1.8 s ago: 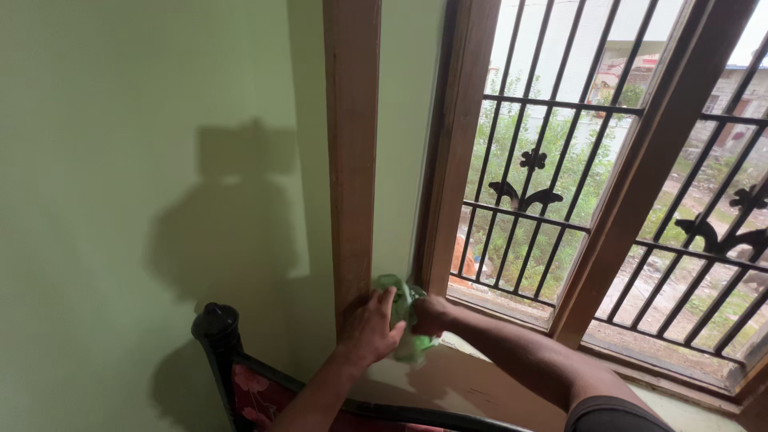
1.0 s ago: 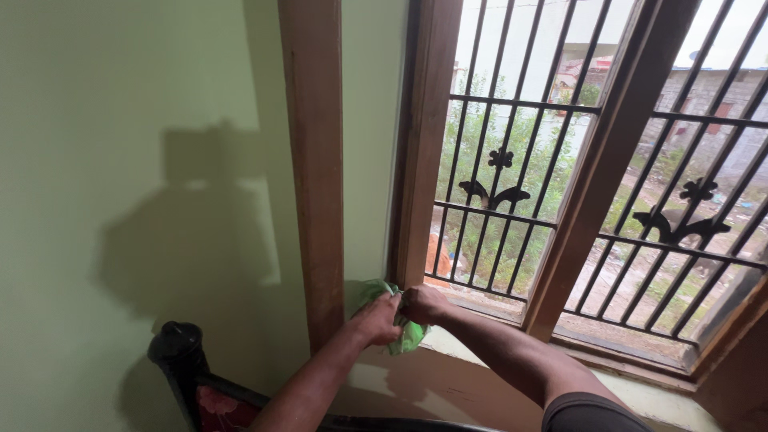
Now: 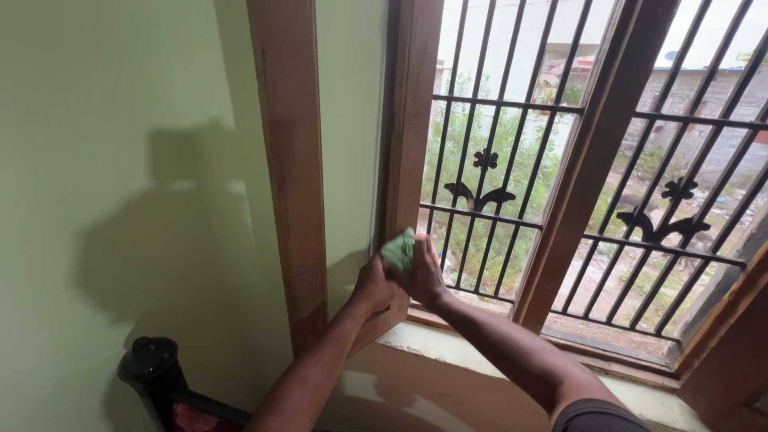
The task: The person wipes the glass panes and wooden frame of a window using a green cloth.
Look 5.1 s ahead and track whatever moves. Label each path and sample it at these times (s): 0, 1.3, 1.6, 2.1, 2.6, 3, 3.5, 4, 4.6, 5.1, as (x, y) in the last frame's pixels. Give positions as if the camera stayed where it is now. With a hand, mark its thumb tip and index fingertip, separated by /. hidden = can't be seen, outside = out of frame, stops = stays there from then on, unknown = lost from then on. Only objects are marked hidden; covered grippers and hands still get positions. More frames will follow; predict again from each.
green cloth: (400, 252) (415, 258) (416, 245) (407, 295) (412, 300) (441, 245) (443, 278) (434, 250) (437, 229) (438, 252)
left hand: (399, 276)/(393, 250) (401, 247)/(384, 235) (397, 247)/(384, 234) (398, 246)/(380, 233) (399, 252)/(381, 235) (399, 260)/(380, 232) (408, 295)/(420, 274) (410, 306)/(418, 284) (411, 318)/(412, 297) (411, 317)/(415, 287)
right hand: (388, 268)/(411, 244) (419, 254)/(416, 244) (409, 249)/(410, 234) (409, 287)/(406, 280) (411, 298)/(407, 289) (444, 244)/(440, 236) (444, 292)/(442, 283) (440, 253)/(433, 246) (450, 234)/(440, 224) (436, 263)/(423, 260)

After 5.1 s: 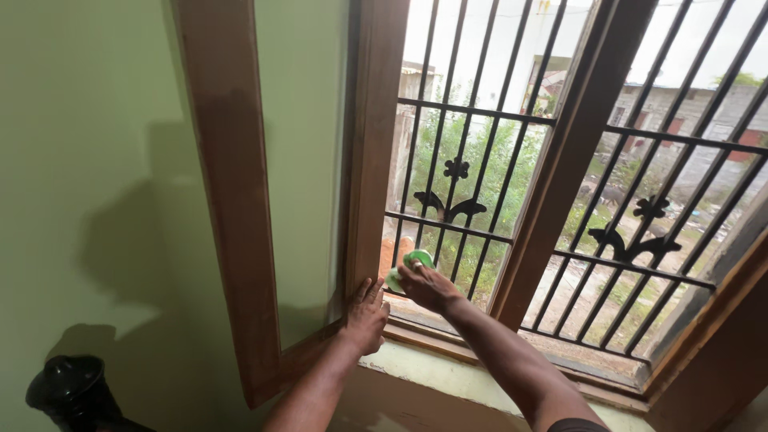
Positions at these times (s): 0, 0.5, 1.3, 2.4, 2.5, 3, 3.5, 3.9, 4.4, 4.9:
green cloth: (410, 266) (410, 234) (394, 266) (396, 248) (396, 250) (405, 289) (408, 277) (417, 276) (431, 275) (451, 265)
left hand: (376, 335)/(383, 303) (383, 339)/(384, 303) (379, 341)/(378, 312) (376, 343)/(381, 313) (377, 343)/(381, 313) (374, 341)/(376, 314) stops
right hand: (408, 278)/(394, 274) (393, 263)/(385, 241) (404, 265)/(408, 246) (384, 280)/(382, 246) (384, 280)/(384, 248) (404, 289)/(408, 291) (414, 280)/(424, 281) (423, 276)/(432, 271) (445, 280)/(455, 281) (458, 260)/(467, 257)

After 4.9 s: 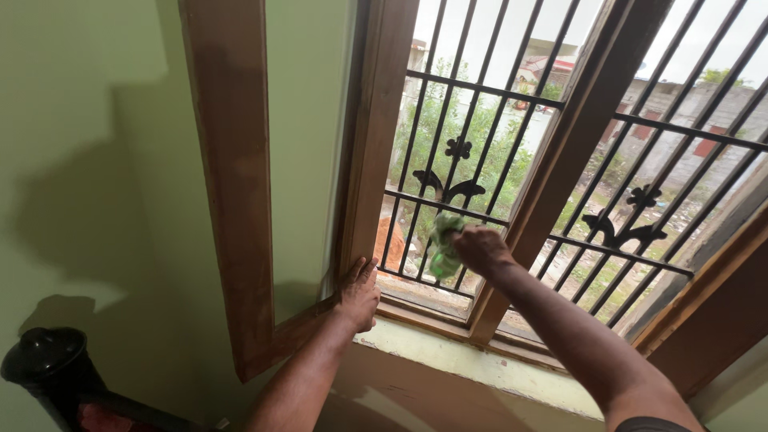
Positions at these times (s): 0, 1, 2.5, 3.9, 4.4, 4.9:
green cloth: (446, 245) (467, 244) (461, 284) (480, 246) (500, 247) (500, 283)
left hand: (368, 324)/(367, 294) (374, 322)/(372, 292) (375, 324)/(372, 293) (461, 311)/(479, 263) (462, 312)/(483, 268) (468, 312)/(485, 263)
right hand: (454, 240)/(463, 237) (470, 252)/(490, 254) (472, 298)/(484, 297) (488, 233)/(499, 232) (495, 236)/(499, 230) (500, 292)/(498, 280)

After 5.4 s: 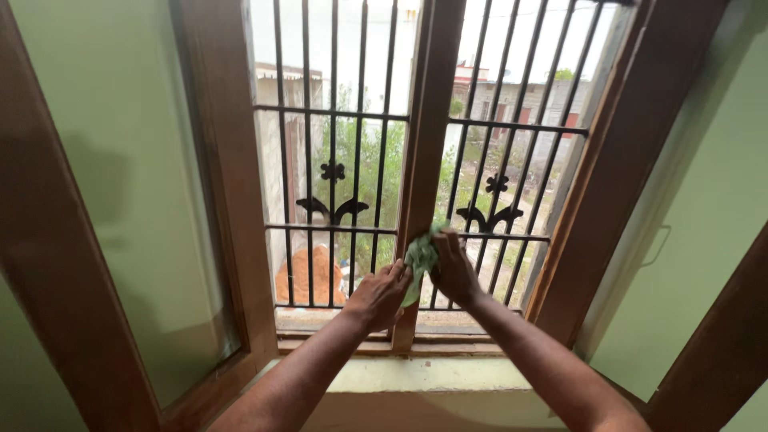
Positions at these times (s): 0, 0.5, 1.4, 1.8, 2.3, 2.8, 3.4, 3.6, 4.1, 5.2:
green cloth: (420, 259) (428, 271) (439, 265) (427, 291) (440, 256) (439, 269) (447, 277) (462, 271) (442, 251) (458, 249)
left hand: (398, 310)/(408, 268) (406, 306)/(409, 274) (404, 331)/(409, 285) (403, 341)/(405, 295) (402, 345)/(406, 294) (404, 345)/(408, 292) (434, 312)/(445, 288) (433, 302)/(449, 276) (429, 303)/(424, 298) (429, 306)/(427, 294)
right hand: (429, 255)/(429, 243) (430, 271)/(433, 258) (439, 262)/(438, 254) (426, 313)/(429, 274) (435, 264)/(442, 249) (445, 267)/(444, 254) (455, 278)/(444, 265) (464, 260)/(465, 244) (440, 254)/(435, 234) (460, 241)/(462, 223)

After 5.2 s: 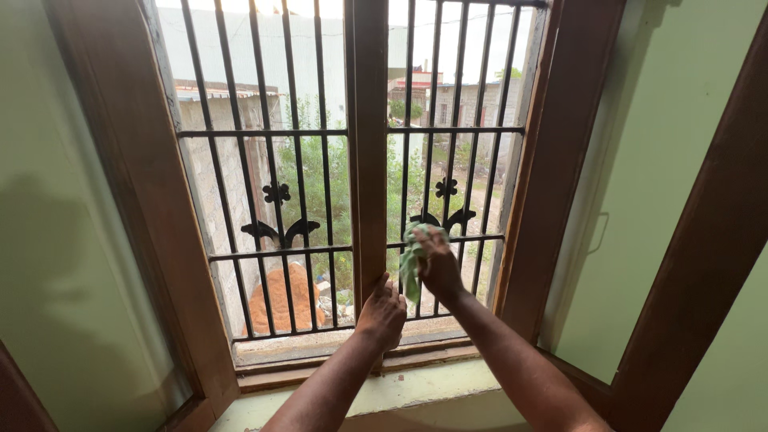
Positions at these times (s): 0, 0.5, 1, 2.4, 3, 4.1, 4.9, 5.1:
green cloth: (414, 258) (409, 262) (441, 257) (442, 260) (414, 277) (403, 251) (454, 257) (436, 259)
right hand: (416, 250)/(415, 231) (412, 264)/(396, 242) (443, 254)/(458, 239) (449, 264)/(458, 235) (416, 280)/(401, 241) (407, 262)/(391, 240) (462, 249)/(471, 233) (436, 259)/(451, 231)

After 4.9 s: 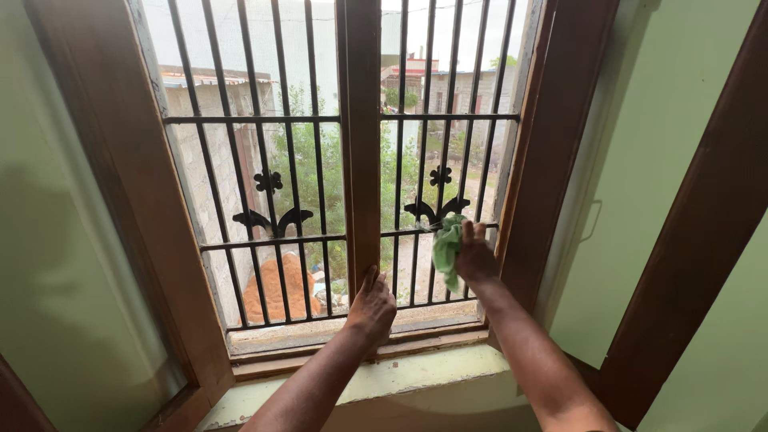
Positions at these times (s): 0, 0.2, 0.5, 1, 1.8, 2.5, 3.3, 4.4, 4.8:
green cloth: (448, 248) (430, 250) (432, 250) (434, 266) (439, 307) (432, 322) (431, 317) (446, 306) (449, 307)
left hand: (376, 313)/(376, 309) (376, 313)/(375, 310) (378, 314)/(375, 310) (393, 305)/(393, 288) (416, 292)/(421, 278) (399, 316)/(401, 316) (402, 326)/(404, 326) (403, 333)/(406, 326) (406, 333)/(404, 327)
right hand: (456, 241)/(465, 224) (430, 250)/(445, 222) (437, 245)/(434, 231) (427, 292)/(438, 287) (426, 296)/(429, 299) (437, 294)/(433, 292) (446, 314)/(438, 310) (457, 308)/(458, 290) (454, 299)/(459, 300)

